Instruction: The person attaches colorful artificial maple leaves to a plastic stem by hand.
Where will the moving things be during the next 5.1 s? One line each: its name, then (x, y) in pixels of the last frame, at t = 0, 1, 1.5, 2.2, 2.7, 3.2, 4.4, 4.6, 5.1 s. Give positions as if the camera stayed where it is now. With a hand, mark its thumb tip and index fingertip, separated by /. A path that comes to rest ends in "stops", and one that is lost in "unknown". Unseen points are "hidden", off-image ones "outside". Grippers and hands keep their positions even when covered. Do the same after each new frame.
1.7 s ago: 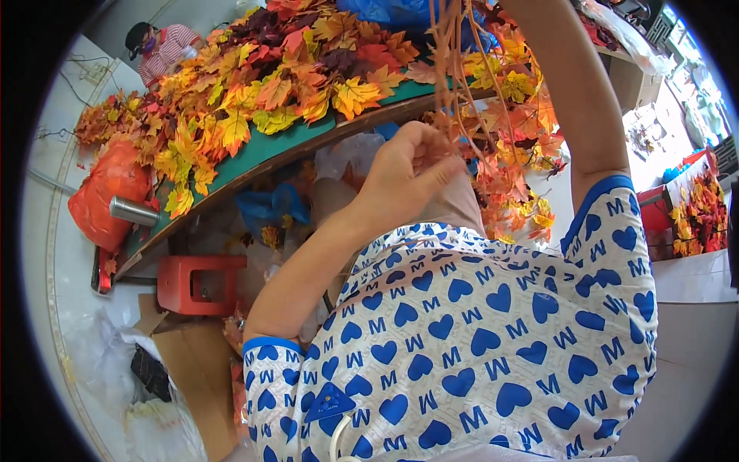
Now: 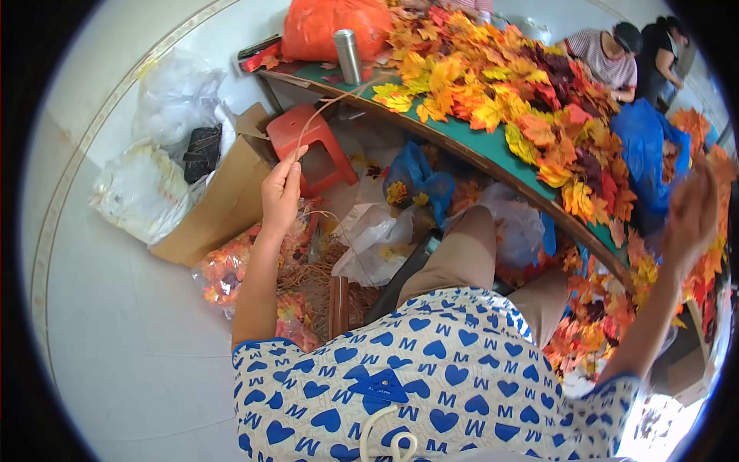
long brown plastic stem: (300, 144) (381, 152) (460, 248) (401, 306) (392, 265) (460, 160) (520, 221) (503, 217) (489, 212)
left hand: (297, 164)/(304, 147) (373, 193)/(372, 149) (367, 258)/(383, 249) (385, 323)/(388, 326) (375, 232)/(364, 248) (491, 300)/(496, 293) (518, 199)/(523, 191) (512, 194)/(514, 184) (486, 207)/(490, 197)
right hand: (696, 181)/(696, 160) (449, 139)/(437, 120) unknown

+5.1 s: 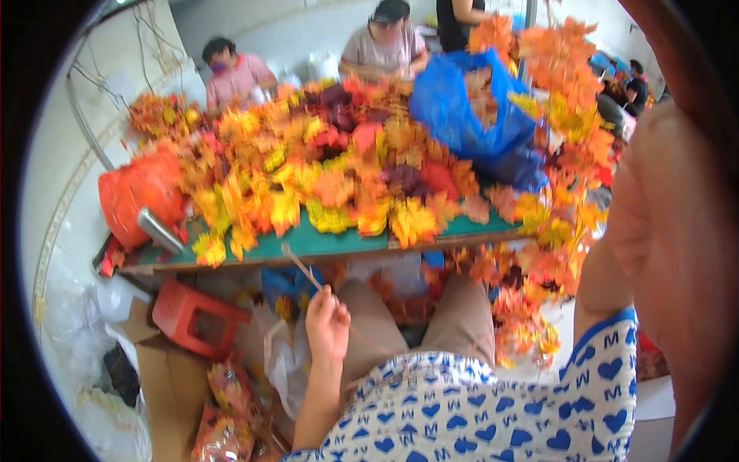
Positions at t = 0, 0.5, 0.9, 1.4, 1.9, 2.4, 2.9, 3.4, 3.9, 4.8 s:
long brown plastic stem: (333, 300) (324, 284) (326, 299) (332, 297) (346, 288) (353, 300) (353, 300) (362, 308) (328, 315) (366, 267)
orange maple leaf sprig: hidden hidden hidden (341, 164) (359, 242) (357, 256) (359, 256) (336, 278) (292, 269) (323, 206)
yellow-green maple leaf sprig: hidden hidden hidden hidden hidden hidden hidden hidden (373, 148) (385, 200)
left hand: (327, 300)/(325, 288) (330, 288)/(326, 274) (329, 302)/(326, 289) (334, 301)/(331, 289) (346, 282)/(336, 269) (352, 284)/(342, 270) (352, 283)/(344, 271) (358, 299)/(352, 290) (323, 292)/(325, 288) (360, 240)/(356, 228)
right hand: (499, 188)/outside (439, 107)/(429, 68) (351, 169)/(345, 167) (364, 147)/(356, 147) (360, 252)/(358, 249) (360, 267)/(360, 268) (358, 273)/(358, 269) (352, 279)/(349, 274) (382, 135)/(375, 133) (383, 222)/(381, 213)

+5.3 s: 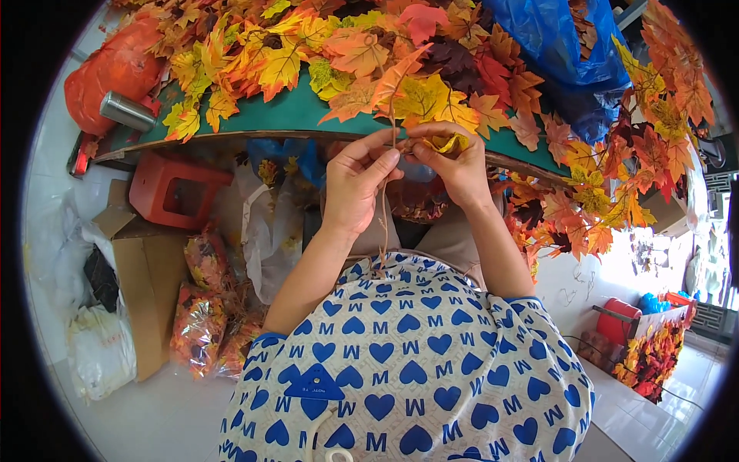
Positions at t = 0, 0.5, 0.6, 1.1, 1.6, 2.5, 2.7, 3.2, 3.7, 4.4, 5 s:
long brown plastic stem: (385, 202) (378, 208) (377, 210) (372, 213) (363, 217) (365, 218) (360, 220) (358, 219) (356, 213) stops
orange maple leaf sprig: (379, 90) (380, 93) (381, 93) (394, 108) (379, 135) (367, 131) (357, 145) (371, 143) (356, 123) (302, 146) (310, 156)
yellow-green maple leaf sprig: (436, 118) (430, 124) (432, 125) (426, 152) (397, 174) (421, 155) (412, 168) (405, 169) (398, 169) (390, 123) (381, 137)
left hand: (393, 153)/(394, 131) (389, 157)/(391, 133) (389, 158)/(391, 134) (393, 164)/(397, 145) (382, 167)/(383, 152) (376, 171)/(376, 162) (372, 175)/(372, 165) (373, 169)/(372, 160) (364, 161)/(368, 154) (362, 167)/(358, 158) (362, 175)/(357, 166)
right hand: (416, 145)/(412, 131) (412, 153)/(407, 141) (412, 155)/(407, 143) (414, 163)/(406, 152) (403, 173)/(395, 165) (388, 169)/(394, 154) (390, 179)/(392, 167) (384, 169)/(401, 150) (376, 172)/(384, 161) (377, 160)/(373, 163) (378, 168)/(373, 171)

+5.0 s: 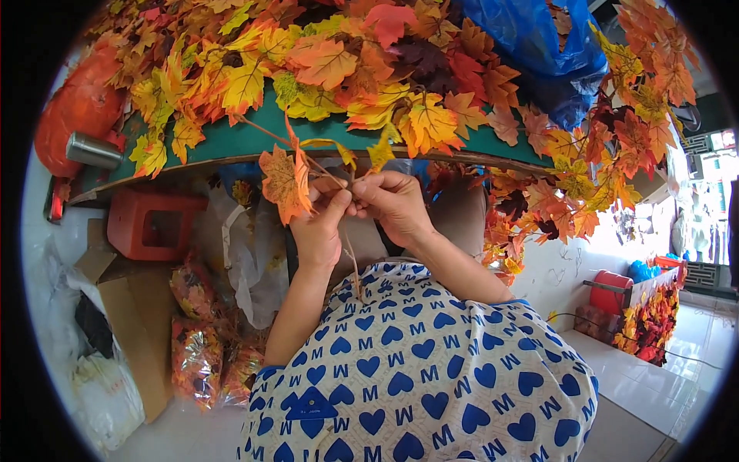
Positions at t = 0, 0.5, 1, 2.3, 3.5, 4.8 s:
long brown plastic stem: (345, 231) (347, 236) (351, 235) (320, 191) (351, 212) (354, 216)
orange maple leaf sprig: (288, 179) (300, 187) (277, 172) (235, 171) (245, 147) (251, 140)
yellow-green maple leaf sprig: (360, 150) (373, 157) (334, 163) (260, 163) (270, 112) (297, 110)
orange-brown maple leaf sprig: hidden hidden hidden (456, 30) (374, 156) (361, 148)
left hand: (345, 192)/(338, 183) (352, 193)/(344, 186) (343, 215)/(340, 206) (330, 196)/(328, 182) (337, 180)/(331, 157) (349, 184)/(344, 165)
right hand: (360, 184)/(356, 187) (366, 189)/(361, 185) (347, 198)/(352, 192) (495, 35)/(492, 25) (361, 184)/(359, 174) (365, 166)/(363, 155)

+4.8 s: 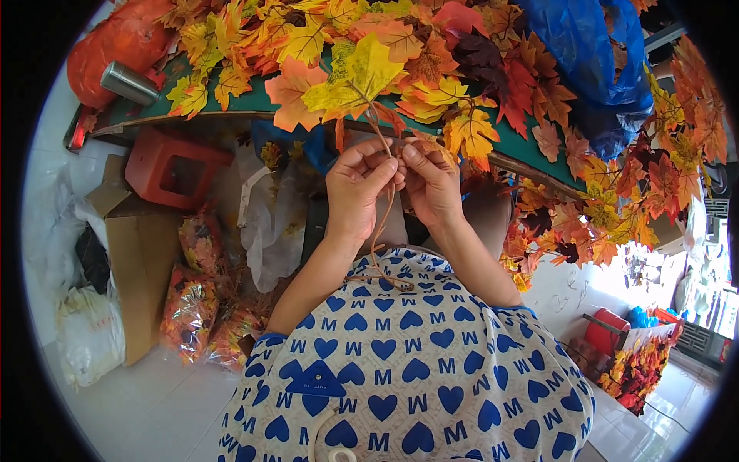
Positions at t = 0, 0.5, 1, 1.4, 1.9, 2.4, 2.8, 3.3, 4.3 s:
long brown plastic stem: (390, 194) (379, 195) (349, 195) (325, 194) (336, 183) (336, 204) (304, 197) (310, 185) (364, 155)
orange maple leaf sprig: (303, 98) (291, 90) (250, 103) (220, 114) (285, 80) (311, 79) (256, 91) (261, 93) (276, 88)
yellow-green maple leaf sprig: (356, 79) (338, 93) (300, 70) (237, 162) (263, 133) (272, 114) (210, 125) (215, 122) (236, 117)
orange-brown maple leaf sprig: (410, 131) (406, 141) (365, 126) (280, 144) (302, 127) (322, 124) (255, 122) (264, 122) (274, 134)
left hand: (393, 162)/(390, 142) (381, 156)/(378, 145) (353, 198)/(358, 187) (326, 189)/(335, 175) (332, 183)/(344, 173) (334, 212)/(346, 202) (302, 184)/(299, 164) (307, 180)/(310, 161) (365, 154)/(355, 123)
right hand: (411, 148)/(410, 138) (394, 162)/(399, 149) (357, 143)/(362, 126) (325, 142)/(307, 126) (342, 163)/(333, 156) (411, 118)/(407, 103) (527, 66)/(525, 55) (470, 36)/(466, 27) (438, 90)/(435, 86)

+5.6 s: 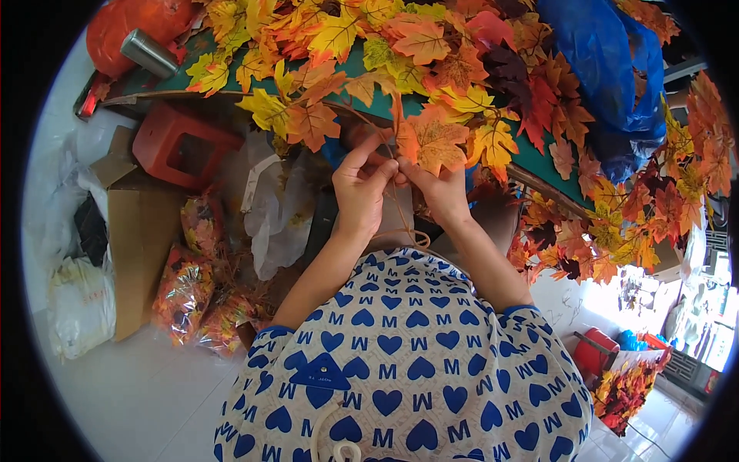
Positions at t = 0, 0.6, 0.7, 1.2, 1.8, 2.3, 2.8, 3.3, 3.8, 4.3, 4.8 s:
long brown plastic stem: (390, 179) (364, 179) (370, 176) (374, 187) (368, 172) (407, 173) (409, 156) (415, 171) (411, 172) (387, 209) (392, 166)
orange maple leaf sprig: (320, 83) (284, 76) (291, 72) (239, 107) (235, 111) (252, 105) (250, 99) (252, 85) (249, 84) (239, 92) (255, 125)
yellow-green maple leaf sprig: (268, 106) (238, 99) (249, 85) (278, 56) (275, 55) (279, 63) hidden hidden hidden hidden hidden
orange-brown maple leaf sprig: (314, 122) (276, 118) (278, 115) (293, 87) (288, 91) (307, 94) (307, 94) (308, 93) (304, 93) (296, 90) (304, 96)
orange maple leaf sprig: (425, 136) (368, 103) (368, 94) (339, 128) (335, 127) (360, 131) (361, 128) (355, 131) (351, 130) (345, 115) (345, 123)
yellow red-tipped maple leaf sprig: (479, 125) (479, 125) (479, 125) (479, 125) (476, 127) (547, 76) (432, 162) (445, 131) (441, 130) (410, 156) (419, 144)
left hand: (397, 161)/(389, 131) (351, 139)/(345, 125) (341, 140)/(348, 130) (363, 174)/(373, 165) (365, 164)/(370, 158) (406, 171)/(411, 149) (411, 185)/(410, 146) (418, 169)/(412, 139) (415, 170)/(409, 141) (389, 170)/(384, 154) (388, 164)/(387, 149)
right hand: (406, 160)/(408, 146) (379, 195)/(366, 191) (383, 187)/(369, 187) (384, 186)/(370, 197) (498, 114)/(500, 103) (569, 92)/(565, 89) (431, 160)/(431, 150) (436, 150)/(429, 157) (435, 152)/(426, 160) (413, 168)/(416, 162) (432, 172)/(435, 164)

